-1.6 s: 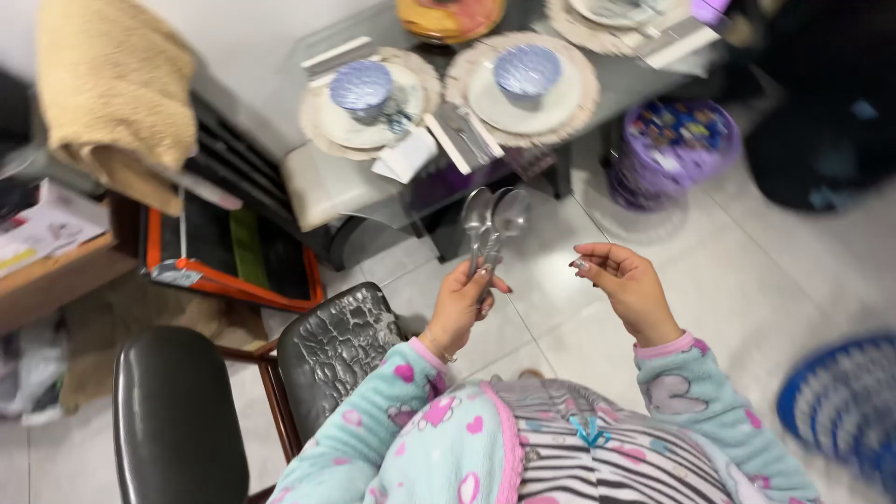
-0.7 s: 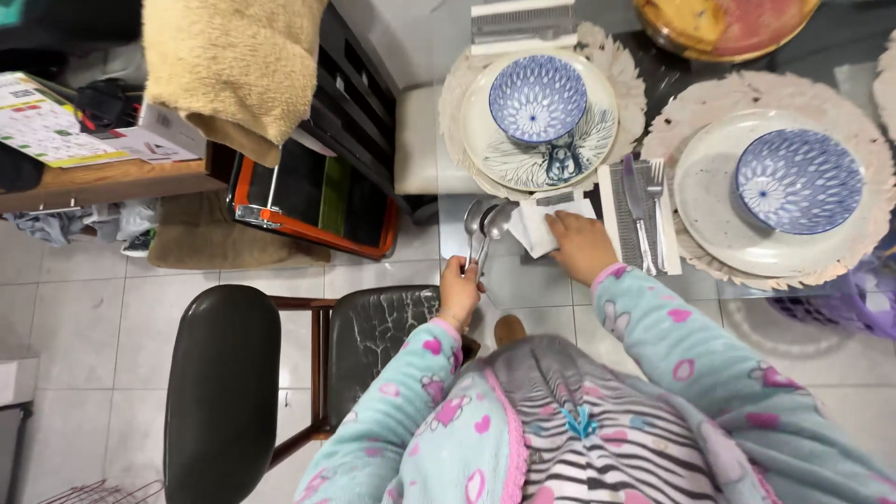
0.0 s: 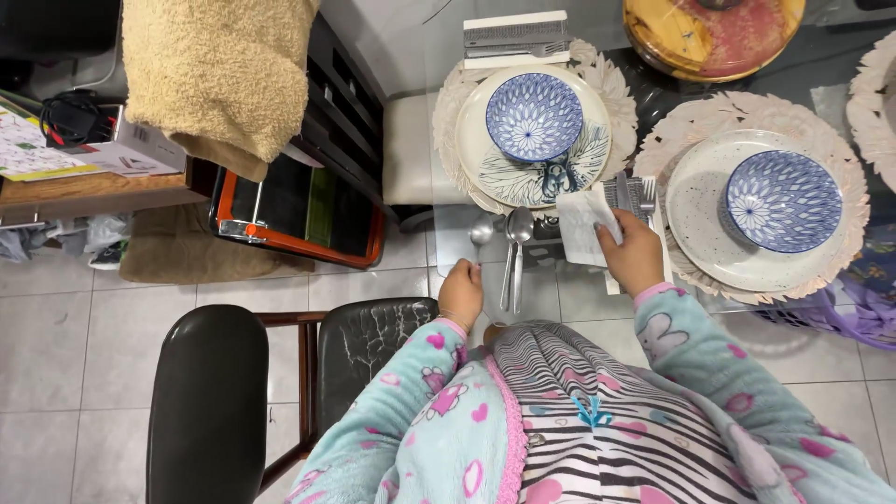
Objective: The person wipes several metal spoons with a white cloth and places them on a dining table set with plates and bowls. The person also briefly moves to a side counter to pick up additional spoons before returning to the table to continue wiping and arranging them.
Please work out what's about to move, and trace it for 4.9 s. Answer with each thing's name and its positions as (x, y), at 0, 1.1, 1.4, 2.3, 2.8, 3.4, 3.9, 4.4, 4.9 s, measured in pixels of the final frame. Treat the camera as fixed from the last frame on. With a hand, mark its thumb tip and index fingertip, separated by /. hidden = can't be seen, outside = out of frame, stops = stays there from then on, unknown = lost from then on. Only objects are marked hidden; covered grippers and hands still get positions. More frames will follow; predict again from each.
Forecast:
metal spoon: (479, 252) (734, 231) (839, 262) outside outside outside outside outside outside
white cloth napkin: (587, 224) (732, 225) (865, 265) outside outside outside outside outside outside
left hand: (476, 267)/(473, 274) (709, 274)/(726, 285) (815, 317)/(812, 312) outside outside outside outside outside outside
right hand: (600, 229)/(609, 213) (763, 237)/(744, 200) (846, 249)/(853, 233) outside outside outside outside outside outside

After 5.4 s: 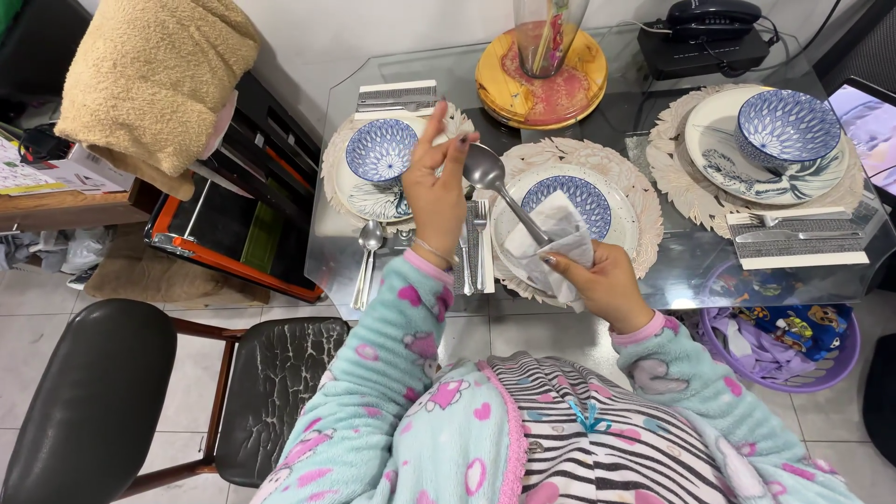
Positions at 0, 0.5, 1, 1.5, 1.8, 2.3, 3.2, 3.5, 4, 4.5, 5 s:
metal spoon: (512, 204) (511, 172) (583, 229) (596, 232) (592, 235) (589, 236) (563, 222) (540, 199) (519, 184) (559, 198) (568, 224)
white cloth napkin: (553, 244) (608, 204) (616, 183) (634, 181) (630, 184) (675, 180) (555, 243) (558, 236) (570, 223) (611, 173) (615, 182)
left hand: (462, 134)/(476, 135) (506, 193)/(525, 208) (558, 253)/(558, 261) (557, 260)/(554, 283) (556, 261)/(549, 285) (539, 264)/(530, 285) (553, 192)/(553, 188) (505, 152)/(509, 159) (529, 197)/(541, 187) (542, 227)/(558, 231) (534, 244)/(539, 250)
right hand: (545, 259)/(550, 260) (611, 224)/(604, 226) (593, 204)/(603, 189) (611, 178)/(616, 161) (605, 191)/(616, 174) (646, 189)/(661, 178) (531, 257)/(537, 243) (535, 258)/(541, 249) (549, 233)/(553, 229) (614, 200)/(587, 199) (604, 205)/(616, 199)

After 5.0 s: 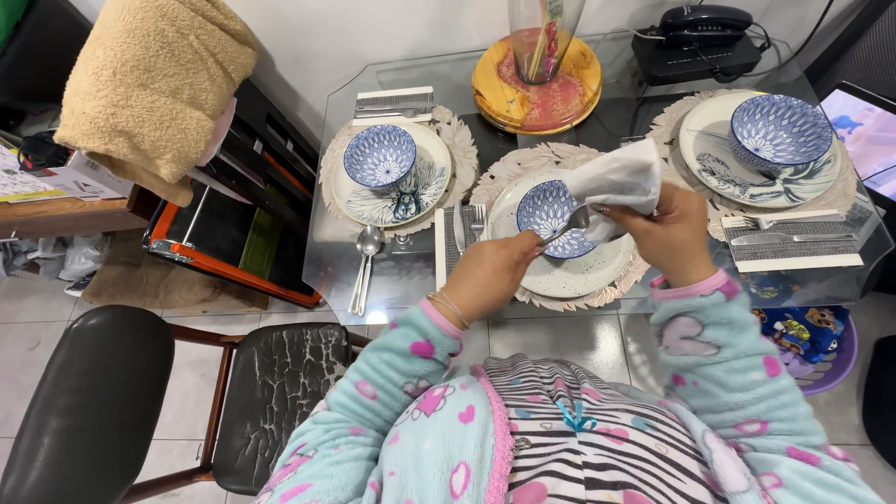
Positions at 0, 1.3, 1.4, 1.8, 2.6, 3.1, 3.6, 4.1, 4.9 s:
metal spoon: (568, 225) (578, 216) (578, 215) (583, 228) (563, 214) (446, 241) (353, 194) (319, 176) (349, 181)
white cloth napkin: (615, 183) (674, 167) (660, 175) (599, 198) (571, 201) (485, 247) (431, 224) (412, 224) (413, 210)
left hand: (535, 245)/(540, 251) (530, 250)/(525, 273) (534, 250)/(528, 274) (544, 258)/(542, 283) (526, 246)/(529, 272) (440, 209)/(439, 209) (380, 212)/(377, 202) (330, 176)/(334, 175) (364, 187)/(363, 186)
right hand: (604, 206)/(616, 200) (640, 182)/(659, 160) (630, 186)/(645, 166) (584, 213)/(585, 202) (543, 216)/(549, 205) (466, 272)/(464, 260) (386, 242)/(390, 232) (365, 227)/(370, 226) (419, 197)/(417, 199)

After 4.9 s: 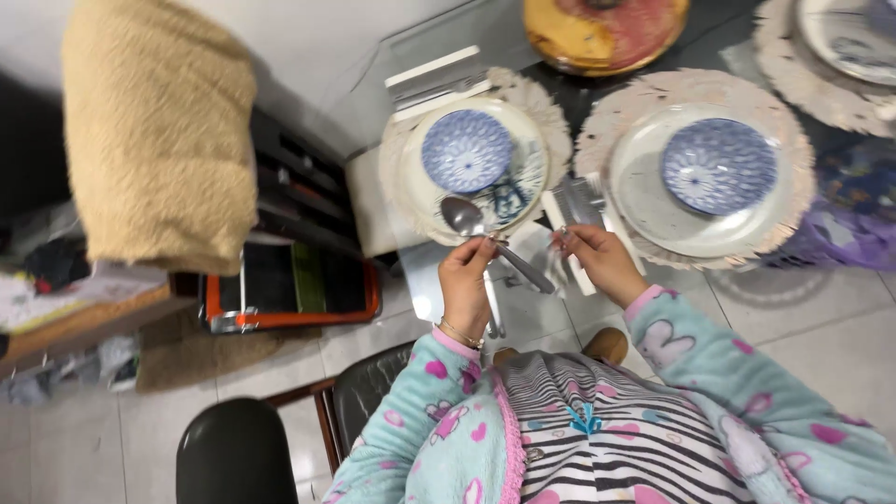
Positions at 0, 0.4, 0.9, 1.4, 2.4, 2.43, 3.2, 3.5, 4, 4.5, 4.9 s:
metal spoon: (497, 246) (637, 239) outside outside outside outside outside outside outside hidden hidden
metal spoon: (494, 301) (494, 301) (494, 301) (494, 301) (494, 301) (494, 301) (494, 301) (494, 301) (494, 301) (494, 301) (477, 224)
white cloth napkin: (518, 230) (509, 220) (509, 220) (509, 220) (509, 220) (509, 220) (509, 220) (509, 220) (509, 220) (509, 220) (528, 215)
left hand: (494, 238)/(490, 236) (657, 241)/(646, 225) outside outside outside outside outside outside (735, 365)/(733, 363) (531, 284)/(526, 285) (493, 239)/(479, 242)
right hand: (563, 232)/(554, 232) (725, 249)/(720, 242) outside outside outside outside outside outside (803, 249)/(805, 248) (614, 210)/(590, 199) (549, 206)/(545, 203)

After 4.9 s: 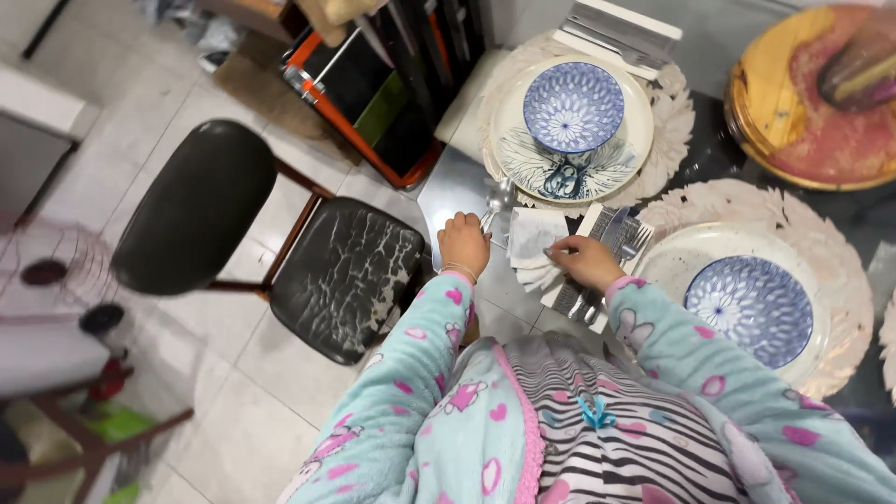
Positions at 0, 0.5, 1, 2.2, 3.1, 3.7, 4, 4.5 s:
metal spoon: (491, 213) (511, 217) (540, 182) (562, 191) (558, 182) (549, 141) (527, 119) (598, 172)
white cloth napkin: (536, 242) (579, 246) (595, 211) (606, 205) (544, 228) (547, 225) (544, 221) (602, 171)
left hand: (487, 236)/(476, 228) (498, 226)/(490, 223) (515, 199)/(520, 196) (500, 198)/(495, 210) (541, 170)/(546, 157) (523, 132)/(545, 123) (509, 131)/(526, 142) (547, 203)/(555, 209)
right hand: (549, 251)/(551, 246) (587, 250)/(607, 240) (608, 214)/(612, 215) (592, 203)/(591, 195) (526, 203)/(530, 211) (538, 206)/(538, 216) (534, 205)/(535, 216) (594, 162)/(598, 162)

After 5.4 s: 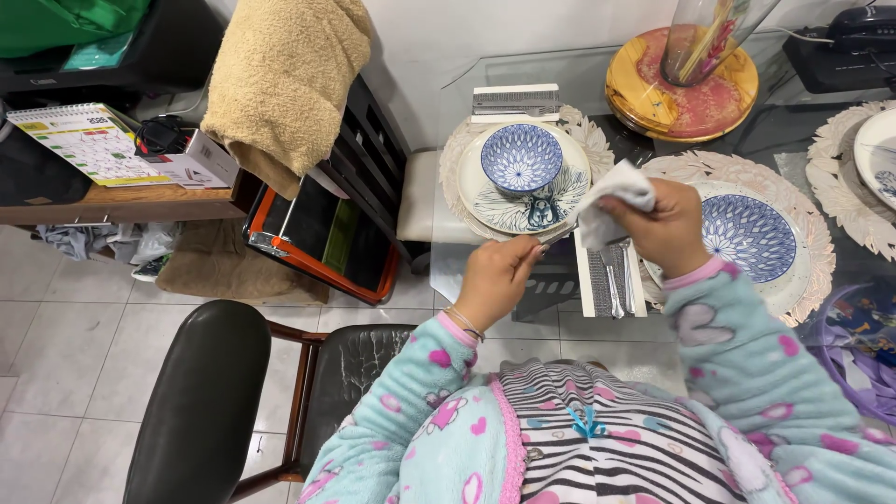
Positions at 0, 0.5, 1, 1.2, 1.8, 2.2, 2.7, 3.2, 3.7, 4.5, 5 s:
metal spoon: (566, 231) (578, 214) (546, 264) (548, 259) (533, 212) (512, 207) (570, 221) (556, 234) (483, 245) (569, 256) (578, 257)
white cloth napkin: (613, 200) (571, 226) (543, 285) (546, 278) (556, 264) (554, 264) (572, 219) (604, 203) (561, 257) (543, 266) (533, 271)
left hand: (540, 249)/(539, 259) (539, 244)/(559, 245) (517, 183)/(529, 195) (545, 205)/(544, 205) (531, 213)/(543, 209) (516, 205)/(535, 214) (552, 252)/(556, 268) (517, 254)/(517, 266) (454, 271)/(461, 284) (577, 283)/(578, 277) (581, 278)/(575, 266)
right hand: (603, 205)/(612, 202) (572, 212)/(568, 216) (528, 269)/(530, 271) (531, 268)/(534, 268) (548, 256)/(549, 257) (546, 254)/(545, 254) (562, 220)/(564, 212) (596, 201)/(607, 218) (562, 249)/(567, 250) (594, 278)/(583, 253) (592, 281)/(591, 254)

